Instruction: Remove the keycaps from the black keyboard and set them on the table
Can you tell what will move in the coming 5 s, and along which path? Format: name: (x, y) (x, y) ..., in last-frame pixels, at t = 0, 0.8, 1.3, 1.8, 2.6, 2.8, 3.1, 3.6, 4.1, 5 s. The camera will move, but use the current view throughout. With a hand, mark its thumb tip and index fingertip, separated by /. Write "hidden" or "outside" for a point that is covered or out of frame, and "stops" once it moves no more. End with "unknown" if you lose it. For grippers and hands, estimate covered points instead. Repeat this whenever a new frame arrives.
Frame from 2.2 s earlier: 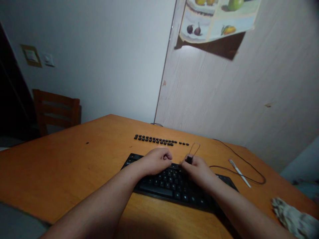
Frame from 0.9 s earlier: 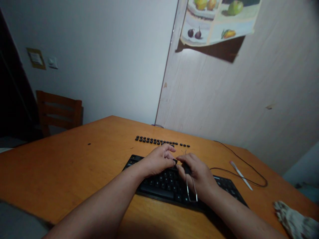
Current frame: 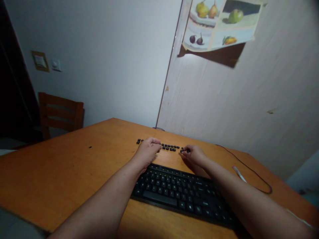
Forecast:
wire keycap puller with black handle: (188, 151) hidden hidden (208, 161) (195, 165) (193, 167) (193, 167) (204, 162) (207, 161) (197, 157)
small black keycap: hidden hidden hidden hidden hidden hidden hidden hidden (190, 168) (190, 156)
left hand: (163, 147)/(161, 144) (164, 148)/(162, 146) (163, 147)/(162, 146) (161, 138)/(159, 137) (173, 145)/(171, 144) (177, 149)/(176, 150) (181, 157)/(180, 158) (185, 167)/(185, 166) (191, 170)/(189, 163) (171, 145)/(167, 142)
right hand: (183, 153)/(183, 153) (179, 152)/(179, 151) (190, 145)/(189, 151) (199, 162)/(200, 167) (189, 167)/(190, 173) (188, 169)/(189, 176) (187, 169)/(188, 175) (195, 164)/(197, 170) (199, 157)/(196, 162) (191, 159)/(189, 157)

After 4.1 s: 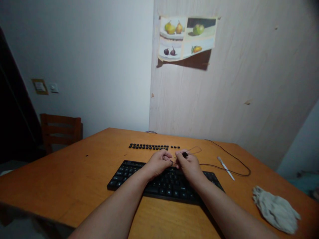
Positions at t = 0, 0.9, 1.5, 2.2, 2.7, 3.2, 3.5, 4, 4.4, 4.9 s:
wire keycap puller with black handle: (185, 155) (181, 153) hidden hidden (188, 146) (188, 162) (188, 164) stops
small black keycap: (172, 163) (175, 153) (172, 150) stops
left hand: (173, 164)/(172, 159) (154, 145)/(152, 143) (148, 141)/(148, 141) (150, 142)/(149, 142) (154, 143)/(154, 145) (166, 155)/(166, 156) (167, 156)/(167, 157) (170, 158)/(169, 160) (171, 159)/(170, 161) (171, 161)/(170, 163)
right hand: (177, 152)/(177, 157) (176, 155)/(175, 154) (171, 151)/(171, 151) (172, 151)/(171, 151) (180, 148)/(180, 152) (184, 171)/(183, 168) (184, 174)/(182, 171) stops

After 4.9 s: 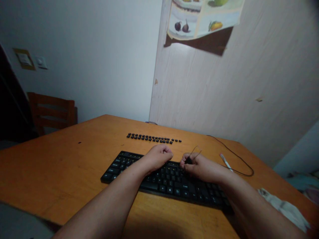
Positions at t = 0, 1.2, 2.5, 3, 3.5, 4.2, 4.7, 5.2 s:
wire keycap puller with black handle: (189, 161) (193, 155) (187, 155) stops
left hand: (173, 156)/(172, 157) (176, 161)/(176, 160) (179, 166)/(176, 168) (178, 164)/(176, 167) (179, 164)/(178, 167) (174, 166)/(178, 168) stops
right hand: (185, 170)/(182, 169) (184, 161)/(185, 165) (181, 163)/(182, 168) (180, 162)/(180, 163) (180, 162)/(181, 160) (181, 161)/(184, 166) (183, 162)/(182, 160) (182, 164)/(183, 161)

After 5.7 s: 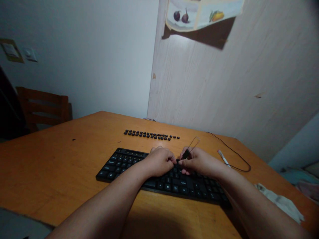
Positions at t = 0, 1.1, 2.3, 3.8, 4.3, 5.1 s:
wire keycap puller with black handle: (187, 154) (184, 155) (181, 158) (186, 151) (185, 151) (183, 151)
left hand: (172, 163)/(176, 165) (174, 162)/(174, 165) (172, 163)/(174, 164) (176, 153)/(173, 154) (173, 152)/(169, 150) (169, 150)/(168, 150)
right hand: (179, 163)/(181, 161) (176, 163)/(181, 165) (177, 166)/(178, 166) (178, 152)/(175, 153) (178, 147)/(173, 151) (180, 151)/(175, 144)

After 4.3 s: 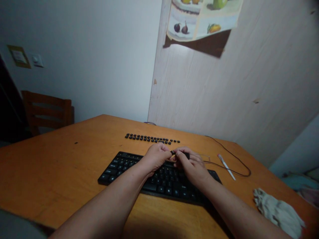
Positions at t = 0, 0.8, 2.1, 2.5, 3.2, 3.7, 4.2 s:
wire keycap puller with black handle: (186, 155) (183, 155) hidden hidden hidden (202, 143) (212, 151)
wide black keycap: (173, 153) (173, 153) (175, 144) stops
left hand: (174, 156)/(170, 154) (170, 154)/(169, 154) (155, 134)/(154, 136) (155, 134)/(155, 136) (155, 135)/(155, 137) (155, 135)/(155, 137) (148, 131)/(147, 132)
right hand: (178, 151)/(174, 155) (181, 155)/(176, 148) (178, 147)/(178, 146) (178, 147)/(177, 145) (178, 145)/(179, 144) (200, 136)/(196, 139) (216, 141)/(209, 142)

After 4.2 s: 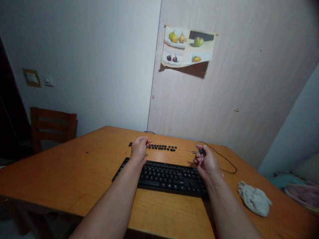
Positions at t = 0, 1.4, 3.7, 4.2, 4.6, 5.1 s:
wire keycap puller with black handle: (202, 151) (182, 155) hidden (145, 145) (143, 148) (143, 148)
left hand: (150, 138)/(149, 139) (129, 141)/(136, 149) (132, 141)/(140, 151) (135, 144)/(137, 148) (138, 150)/(137, 150) (136, 148)/(136, 148)
right hand: (204, 143)/(199, 145) (176, 156)/(176, 157) unknown

